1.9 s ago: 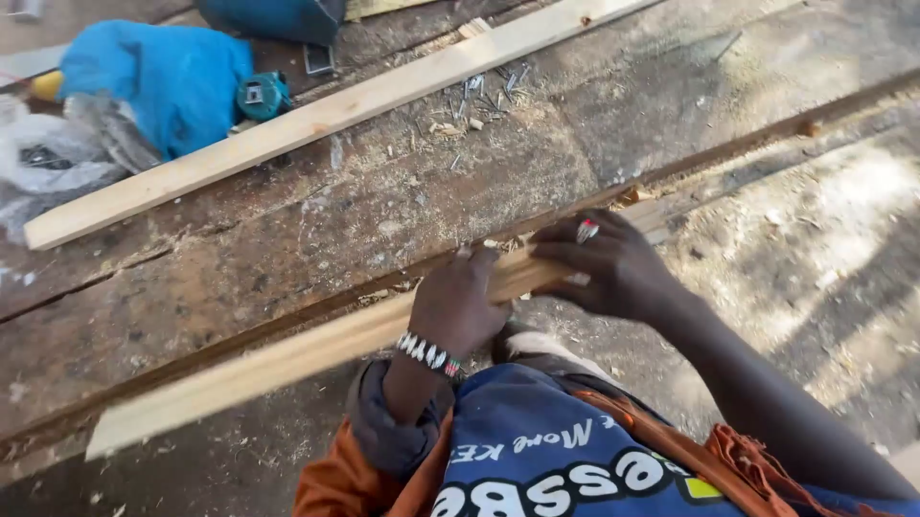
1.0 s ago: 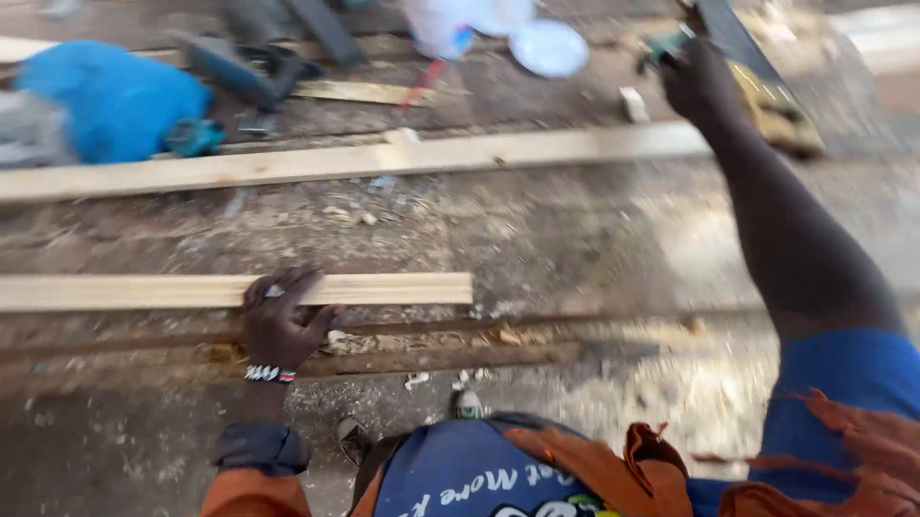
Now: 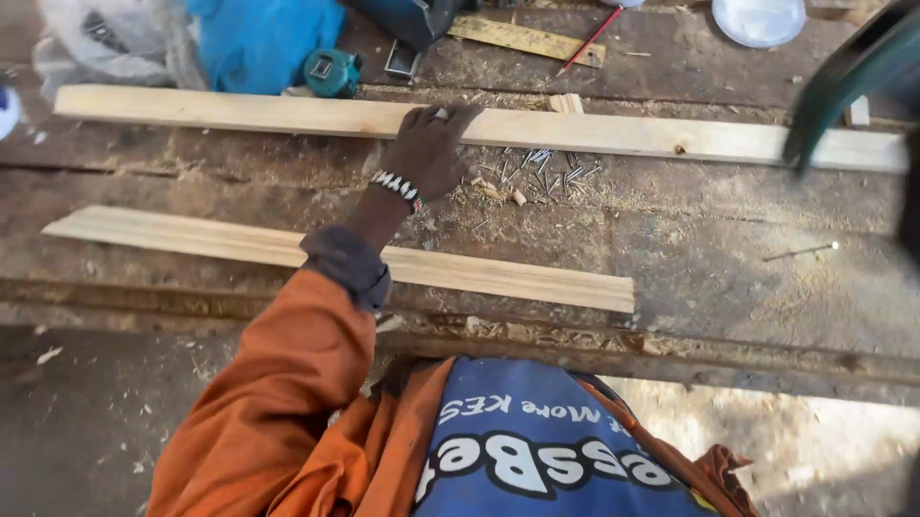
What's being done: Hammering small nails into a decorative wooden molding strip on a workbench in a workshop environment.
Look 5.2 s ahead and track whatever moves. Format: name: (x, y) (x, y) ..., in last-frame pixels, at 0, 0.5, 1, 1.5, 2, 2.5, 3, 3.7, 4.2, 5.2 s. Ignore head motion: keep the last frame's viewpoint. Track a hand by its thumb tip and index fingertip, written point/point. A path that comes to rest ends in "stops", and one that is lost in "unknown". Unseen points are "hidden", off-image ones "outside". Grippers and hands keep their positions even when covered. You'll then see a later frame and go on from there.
green claw hammer: (862, 86) (680, 379) (678, 292) (706, 265) (660, 313) (611, 297) (594, 304) (736, 321) (719, 330) (675, 369)
long plain wooden plank: (503, 128) (450, 91) (453, 109) stops
small steel nail: hidden hidden hidden (520, 174) (517, 197) (540, 276) (563, 299) (579, 280) (583, 298) (584, 300)
left hand: (468, 164)/(480, 110) (481, 115)/(492, 77) (552, 179)/(523, 166) (521, 171)/(525, 176) (519, 200)/(521, 191) (533, 263)/(538, 256) (556, 294)/(561, 294) (581, 279)/(581, 278) (586, 297)/(585, 296) (550, 242)/(557, 236)
right hand: (862, 204)/(876, 211) (662, 405)/(681, 399) (674, 322)/(698, 308) (698, 287)/(723, 278) (620, 313)/(639, 313) (556, 296)/(576, 288) (556, 298)/(568, 303) (703, 348)/(709, 324) (688, 408)/(658, 396) (682, 438)/(654, 477)

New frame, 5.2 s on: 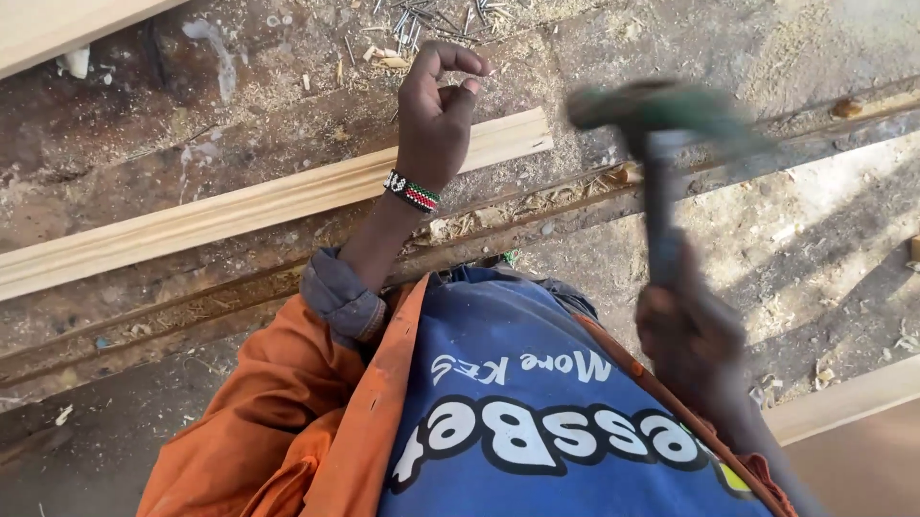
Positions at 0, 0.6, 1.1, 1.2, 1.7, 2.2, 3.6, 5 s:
green claw hammer: (658, 180) (545, 134) (519, 101) (528, 85) (553, 77) (746, 48) (685, 90) (576, 106)
small steel nail: hidden (517, 171) (505, 156) (516, 162) (518, 139) (525, 109) (513, 114) (513, 114)
left hand: (471, 87)/(475, 74) (525, 197)/(514, 165) (503, 164)/(494, 133) (519, 155)/(520, 127) (512, 135)/(519, 126) (516, 107)/(523, 113) (450, 93)/(464, 55) (393, 131)/(400, 113)
right hand: (683, 250)/(665, 301) (529, 213)/(543, 198) (527, 180)/(546, 194) (526, 169)/(551, 189) (541, 171)/(554, 176) (689, 180)/(682, 115) (690, 218)/(722, 152) (602, 197)/(614, 146)

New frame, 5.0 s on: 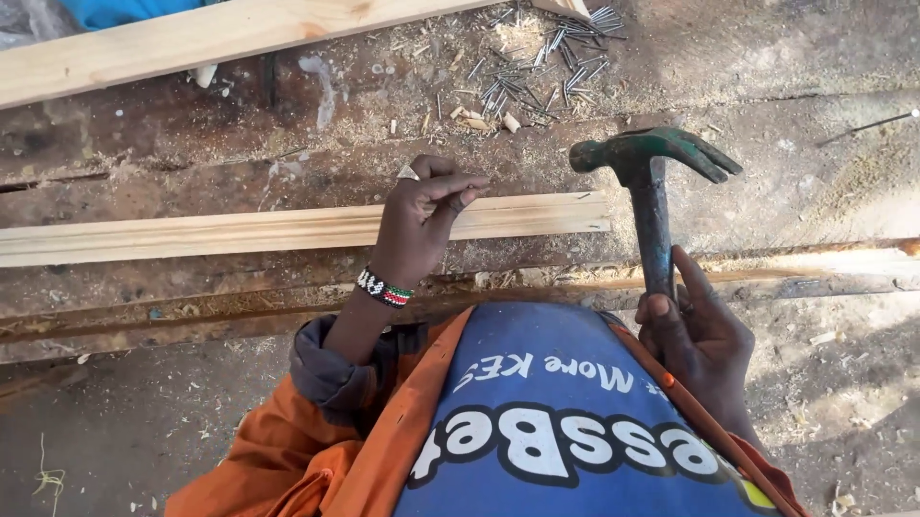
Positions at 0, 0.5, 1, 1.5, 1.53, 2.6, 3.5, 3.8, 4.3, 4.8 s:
green claw hammer: (650, 208) (622, 223) (582, 248) (634, 276) (641, 275) (654, 281) (561, 193) (552, 204) (571, 246) (603, 215)
small steel nail: (482, 187) (492, 228) stops
left hand: (472, 193)/(483, 179) (472, 226)/(493, 225) (468, 235)/(492, 226) (427, 204)/(456, 195) (425, 205)/(454, 191) (465, 103)/(471, 59) (474, 197)/(474, 202) (478, 206)/(482, 206) (480, 207)/(481, 206) (481, 198)/(476, 195)
right hand: (659, 301)/(678, 252) (643, 317)/(661, 258) (615, 333)/(624, 282) (638, 387)/(655, 336) (632, 376)/(632, 331) (654, 378)/(670, 324) (590, 297)/(601, 238) (583, 301)/(591, 245) (602, 339)/(602, 280) (634, 324)/(640, 267)

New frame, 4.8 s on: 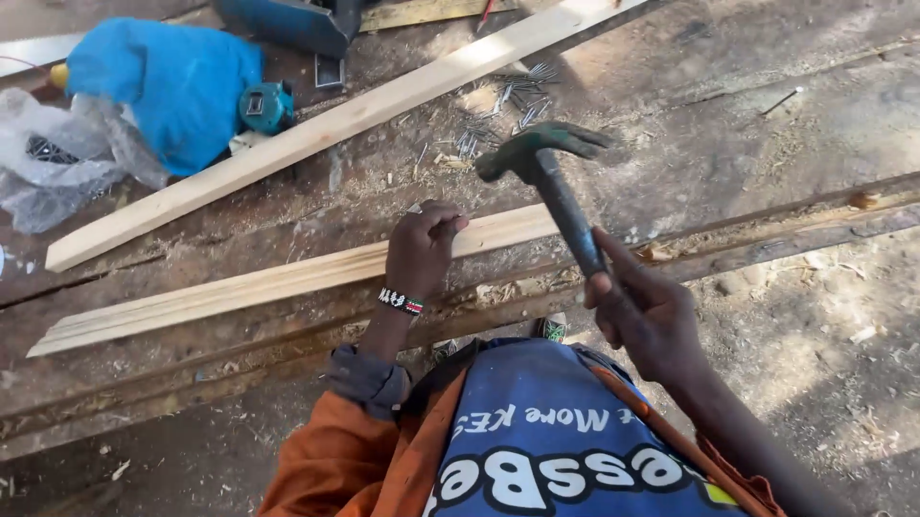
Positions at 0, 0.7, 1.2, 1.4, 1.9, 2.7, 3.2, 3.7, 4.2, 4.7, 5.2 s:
grooved wooden molding strip: (309, 276) (309, 276) (309, 276) (309, 276) (328, 272) (336, 270) (336, 270) (336, 270) (336, 270) (335, 273) (327, 279)
green claw hammer: (558, 198) (529, 219) (539, 200) (516, 226) (589, 246) (678, 241) (551, 228) (466, 257) (486, 240) (542, 249) (603, 270)
small steel nail: hidden hidden hidden hidden hidden (429, 156) (397, 262) (402, 268) (409, 266) stops
left hand: (465, 217)/(462, 217) (467, 222)/(462, 223) (423, 216)/(447, 193) (409, 217)/(404, 189) (472, 259)/(449, 217) (432, 169)/(430, 142) (389, 262)/(401, 259) (399, 265)/(404, 263) (348, 258)/(367, 239) (405, 277)/(388, 234) (423, 162)/(409, 160)
right hand: (604, 280)/(599, 235) (580, 288)/(575, 250) (596, 288)/(591, 237) (572, 290)/(561, 252) (620, 320)/(622, 280) (684, 322)/(698, 277) (574, 303)/(581, 251) (514, 319)/(510, 275) (529, 330)/(534, 277) (570, 320)/(576, 279) (628, 347)/(637, 301)

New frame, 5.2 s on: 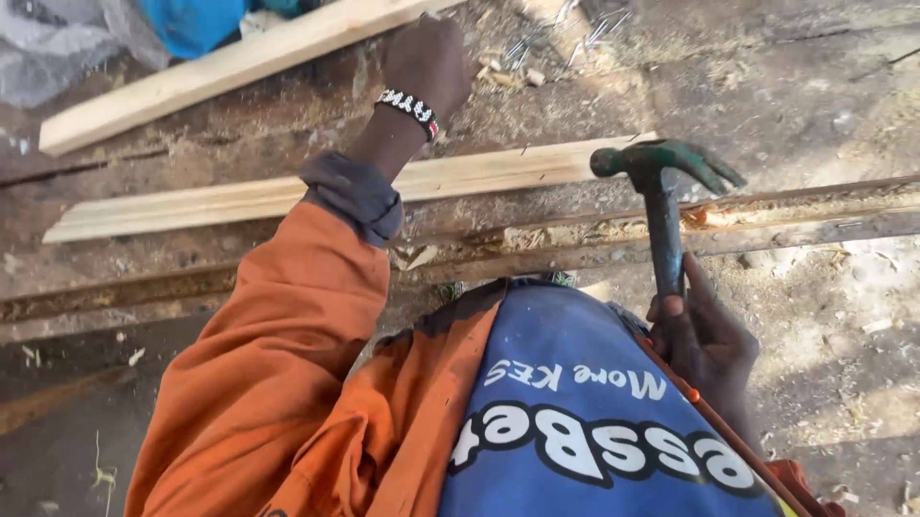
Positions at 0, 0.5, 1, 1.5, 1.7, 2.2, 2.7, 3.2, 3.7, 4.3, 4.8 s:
grooved wooden molding strip: (359, 187) (359, 187) (359, 187) (359, 187) (359, 187) (359, 187) (359, 187) (359, 187) (359, 187) (359, 187) (376, 196)
green claw hammer: (661, 218) (654, 204) (576, 169) (546, 141) (546, 132) (549, 129) (507, 130) (492, 129) (497, 132) (499, 151) (614, 104)
small steel nail: hidden (404, 118) (391, 140) (399, 140) (395, 136) (395, 129) (429, 155) (434, 160) (437, 160) (454, 164) (454, 164)
left hand: (463, 66)/(448, 63) (402, 115)/(407, 115) (384, 144)/(396, 150) (378, 139)/(384, 135) (389, 137)/(389, 140) (379, 129)/(395, 127) (415, 157)/(423, 160) (416, 162)/(426, 166) (417, 162)/(429, 160) (357, 144)/(352, 113) (445, 192)/(421, 119)
right hand: (674, 307)/(692, 258) (664, 288)/(678, 244) (601, 254)/(611, 199) (579, 226)/(588, 171) (578, 217)/(588, 166) (579, 211)/(588, 161) (550, 199)/(552, 149) (539, 199)/(541, 147) (546, 205)/(550, 153) (556, 215)/(554, 173) (612, 192)/(621, 156)

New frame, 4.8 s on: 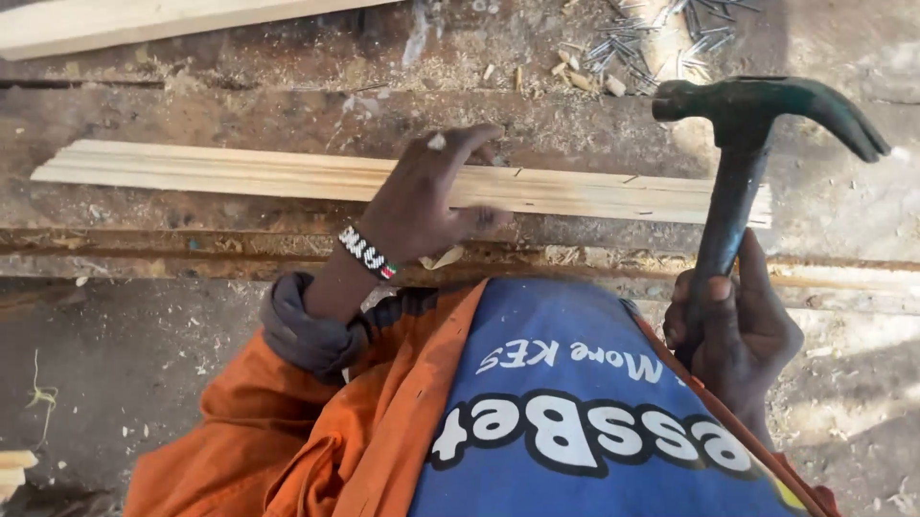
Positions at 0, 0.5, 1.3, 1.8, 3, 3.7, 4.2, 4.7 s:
grooved wooden molding strip: (402, 182) (433, 174) stops
green claw hammer: (737, 172) (780, 232) (667, 244) (500, 241) (444, 255) (460, 260) (550, 302) (669, 304)
small steel nail: hidden hidden (424, 177) (345, 199) (385, 206) (360, 214) hidden hidden
left hand: (510, 219)/(497, 131) (612, 43)/(619, 47) (426, 173)/(433, 165) (354, 201)/(354, 192) (364, 201)/(389, 190) (302, 161)/(290, 141) (550, 52)/(515, 70) (618, 54)/(615, 59)
right hand: (723, 277)/(719, 223) (755, 327)/(767, 266) (643, 344)/(674, 290) (504, 345)/(535, 282) (470, 358)/(485, 308) (475, 351)/(499, 301) (546, 394)/(575, 341) (664, 403)/(687, 351)

